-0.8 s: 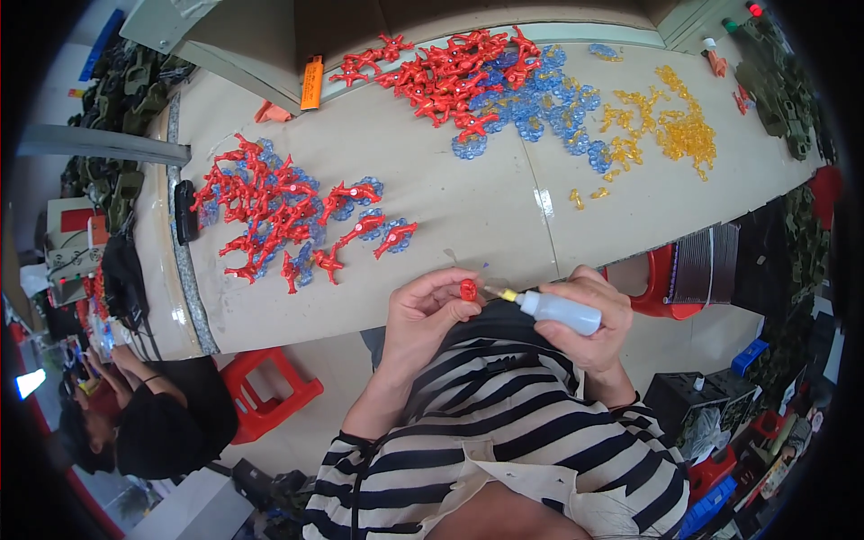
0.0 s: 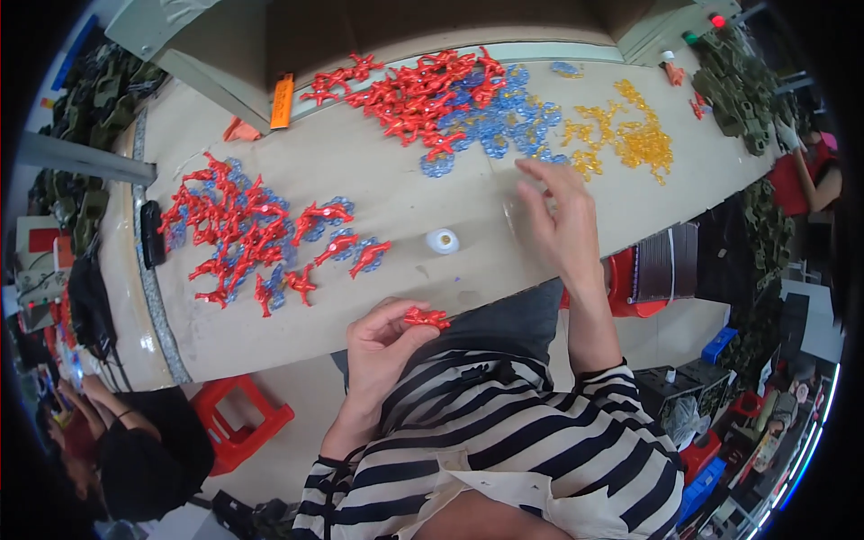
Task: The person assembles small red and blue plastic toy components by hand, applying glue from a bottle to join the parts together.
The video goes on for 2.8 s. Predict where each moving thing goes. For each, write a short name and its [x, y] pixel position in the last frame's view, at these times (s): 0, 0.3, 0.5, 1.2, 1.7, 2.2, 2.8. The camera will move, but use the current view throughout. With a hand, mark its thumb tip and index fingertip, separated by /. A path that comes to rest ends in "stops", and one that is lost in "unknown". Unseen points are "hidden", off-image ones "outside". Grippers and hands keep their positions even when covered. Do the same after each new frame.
red plastic toy figure: [425, 319] [433, 318] [424, 317] [451, 322] [451, 324] [453, 332] [448, 343]
translucent blue plastic base: [495, 147] [501, 147] [486, 182] [476, 302] [483, 323] [478, 337] [467, 363]
left hand: [434, 330]/[428, 302] [437, 330]/[430, 300] [431, 329]/[424, 300] [455, 333]/[454, 308] [455, 335]/[447, 316] [456, 338]/[449, 321] [456, 358]/[450, 335]
right hand: [519, 192]/[522, 163] [510, 164]/[518, 142] [497, 196]/[501, 165] [490, 307]/[475, 277] [486, 322]/[475, 304] [481, 338]/[473, 317] [474, 360]/[479, 344]

